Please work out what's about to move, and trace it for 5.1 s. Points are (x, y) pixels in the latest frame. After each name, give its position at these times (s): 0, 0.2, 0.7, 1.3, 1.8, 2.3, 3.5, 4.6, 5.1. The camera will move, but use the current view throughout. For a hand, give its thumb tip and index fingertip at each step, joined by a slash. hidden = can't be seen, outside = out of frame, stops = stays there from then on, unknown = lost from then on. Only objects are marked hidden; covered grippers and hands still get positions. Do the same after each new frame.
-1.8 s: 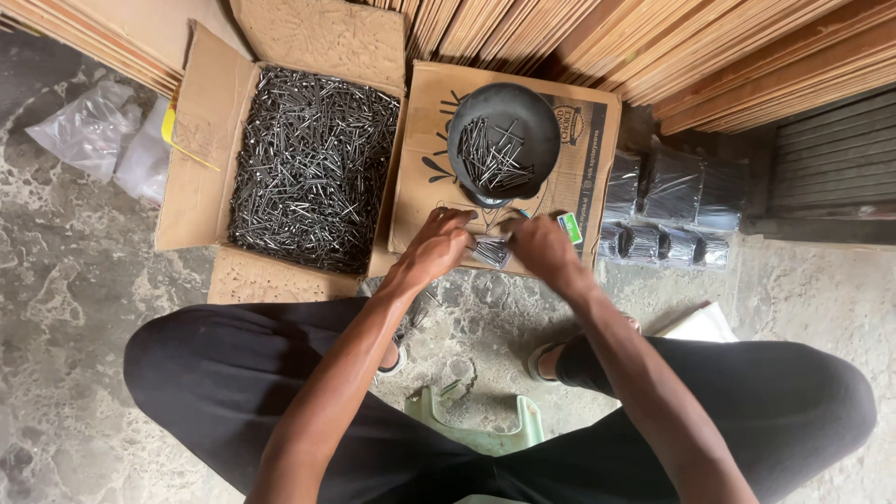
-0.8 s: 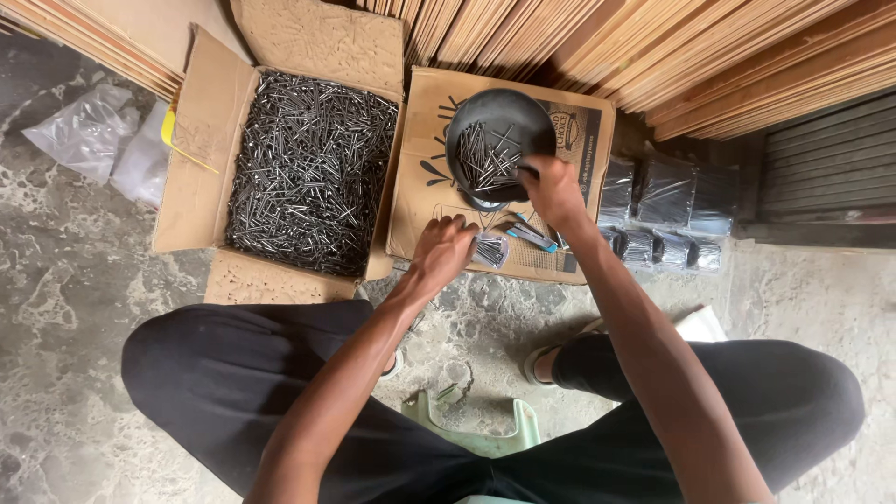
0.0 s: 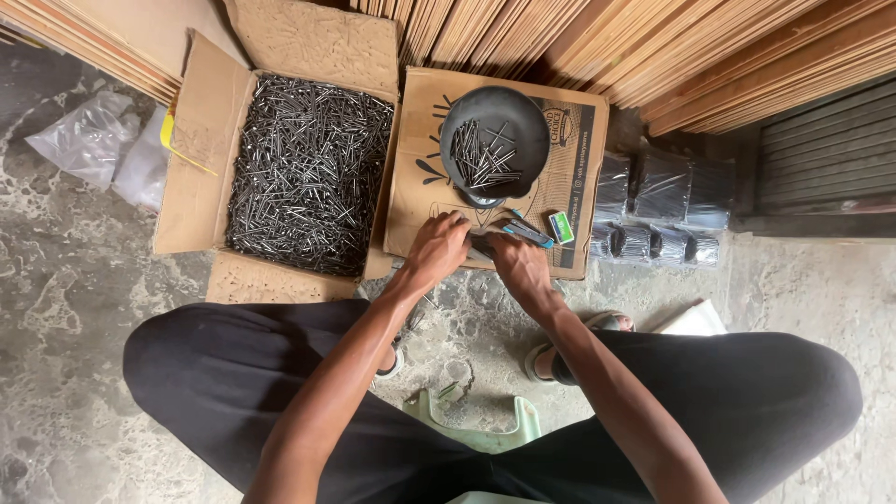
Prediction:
right hand: (489, 251)/(486, 244) (493, 259)/(489, 258) (502, 242)/(512, 240) (516, 182)/(514, 179) (514, 176)/(513, 172) (484, 241)/(480, 234) (490, 258)/(478, 248) (475, 253)/(474, 248) (499, 263)/(494, 261)

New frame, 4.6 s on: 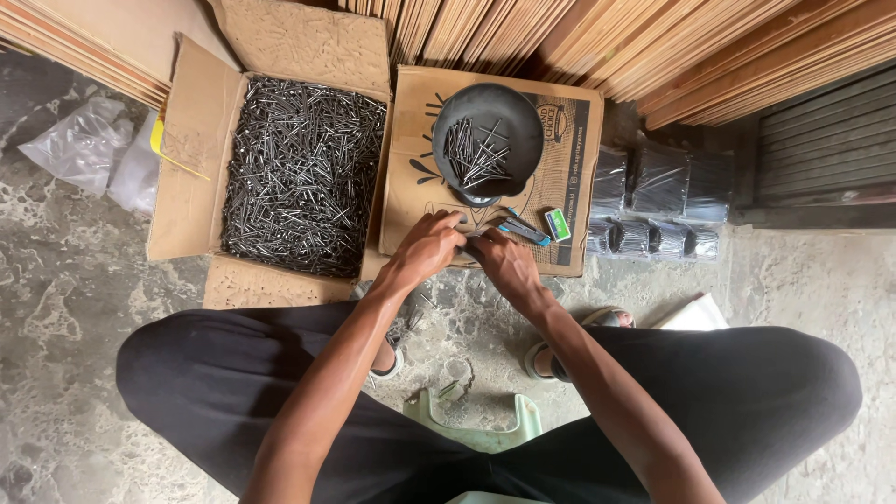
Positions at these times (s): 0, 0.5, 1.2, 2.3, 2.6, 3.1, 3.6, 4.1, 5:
left hand: (468, 244)/(463, 238) (466, 244)/(461, 233) (461, 242)/(455, 244) (461, 240)/(456, 240) (462, 239)/(457, 240) (464, 238)/(458, 238) (465, 240)/(461, 236) (462, 241)/(459, 240) (451, 254)/(466, 244)
right hand: (470, 252)/(469, 247) (495, 262)/(490, 260) (498, 166)/(492, 153) (501, 174)/(497, 170) (487, 235)/(483, 229) (487, 252)/(485, 252) (480, 251)/(482, 250) (488, 251)/(483, 252) (473, 247)/(469, 246)

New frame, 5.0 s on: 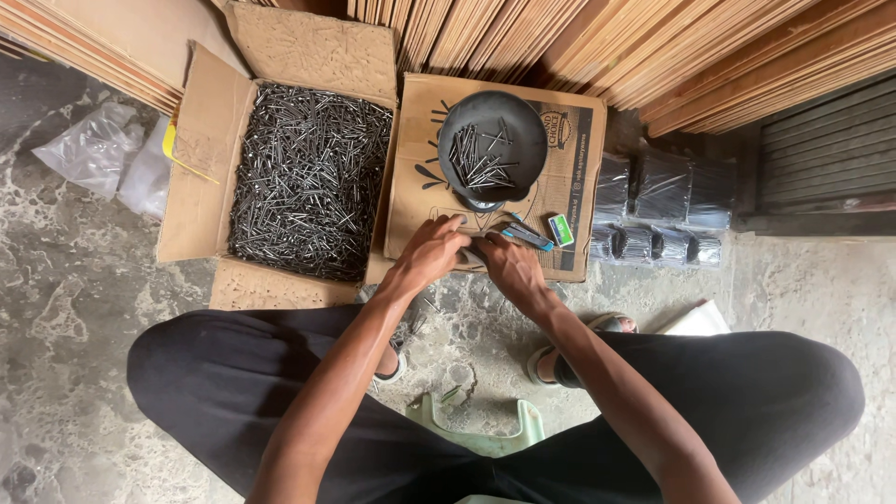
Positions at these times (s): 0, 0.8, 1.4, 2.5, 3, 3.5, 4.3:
right hand: (477, 251)/(473, 250) (497, 245)/(490, 240) (493, 181)/(480, 167) (493, 236)/(492, 224) (490, 250)/(487, 247) (476, 252)/(476, 249) (495, 250)/(481, 249)

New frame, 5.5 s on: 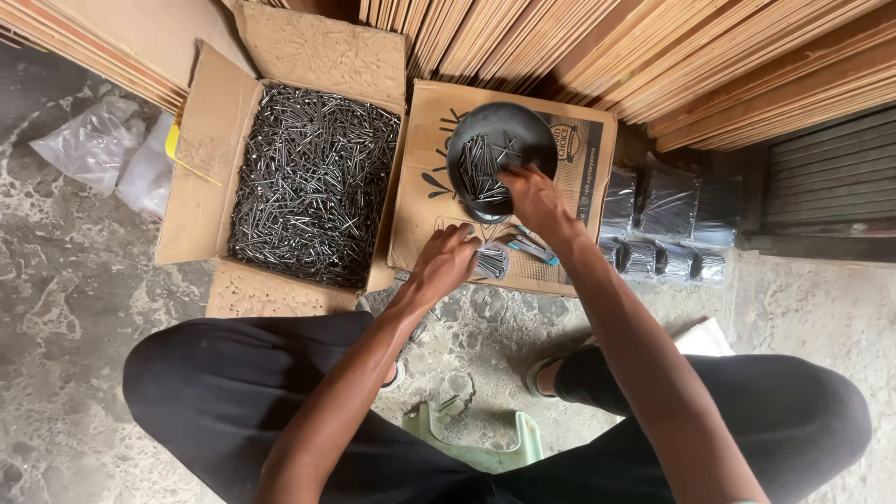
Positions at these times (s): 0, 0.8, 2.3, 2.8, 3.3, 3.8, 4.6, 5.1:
left hand: (472, 254)/(472, 251) (471, 256)/(471, 253) (478, 256)/(470, 255) (468, 265)/(472, 259) (471, 256)/(473, 257) (466, 266)/(463, 260) (464, 270)/(467, 261) (473, 273)/(475, 253)
right hand: (518, 191)/(500, 186) (512, 181)/(509, 177) (494, 263)/(490, 262) (507, 267)/(501, 267) (512, 202)/(508, 193) (498, 200)/(500, 188) (515, 236)/(512, 224) (490, 268)/(485, 261)

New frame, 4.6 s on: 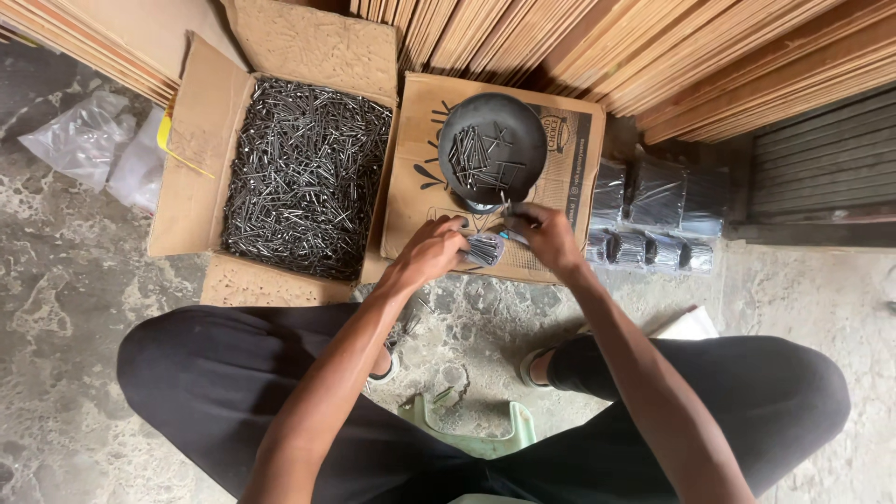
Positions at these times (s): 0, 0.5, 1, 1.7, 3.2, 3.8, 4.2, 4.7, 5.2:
left hand: (455, 259)/(459, 250) (464, 260)/(466, 241) (469, 246)/(471, 222) (462, 250)/(469, 236) (465, 246)/(463, 240) (458, 242)/(463, 238) (460, 240)/(467, 240) (460, 244)/(464, 237) (465, 247)/(461, 243)
right hand: (505, 222)/(501, 211) (480, 256)/(476, 249) (486, 259)/(482, 255) (493, 266)/(490, 264) (492, 253)/(484, 246) (482, 181)/(473, 162) (486, 185)/(486, 169) (492, 172)/(493, 165) (481, 252)/(478, 241)

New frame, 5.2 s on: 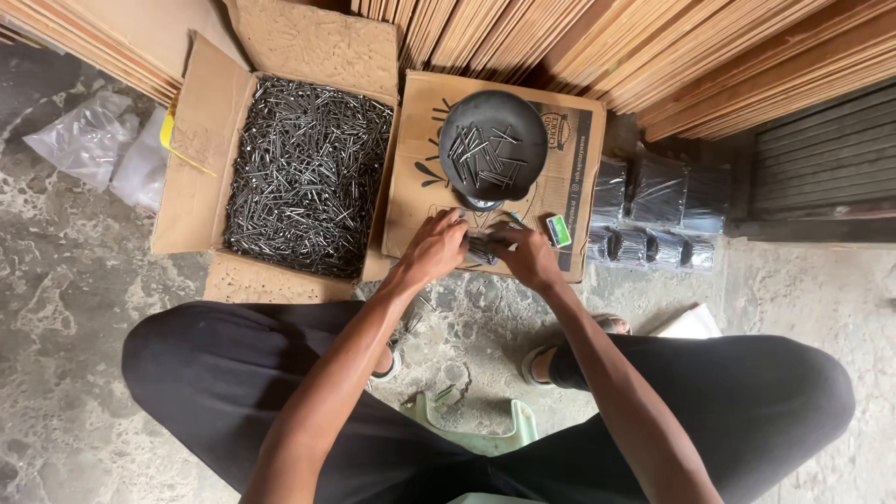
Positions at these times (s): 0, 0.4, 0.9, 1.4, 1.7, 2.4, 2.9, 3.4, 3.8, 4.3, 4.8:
left hand: (467, 245)/(463, 242) (466, 248)/(463, 245) (464, 244)/(463, 243) (466, 244)/(462, 243) (466, 243)/(461, 242) (473, 251)/(467, 248) (459, 250)/(469, 247) (454, 246)/(458, 238) (454, 246)/(460, 248) (458, 239)/(471, 233) (466, 239)/(469, 222)
right hand: (483, 250)/(480, 240) (488, 257)/(487, 255) (482, 259)/(484, 257) (480, 255)/(481, 253) (478, 256)/(478, 254) (478, 257)/(481, 252) (492, 262)/(489, 254) (497, 175)/(498, 164) (485, 178)/(495, 163) (503, 174)/(511, 167) (487, 252)/(492, 247)

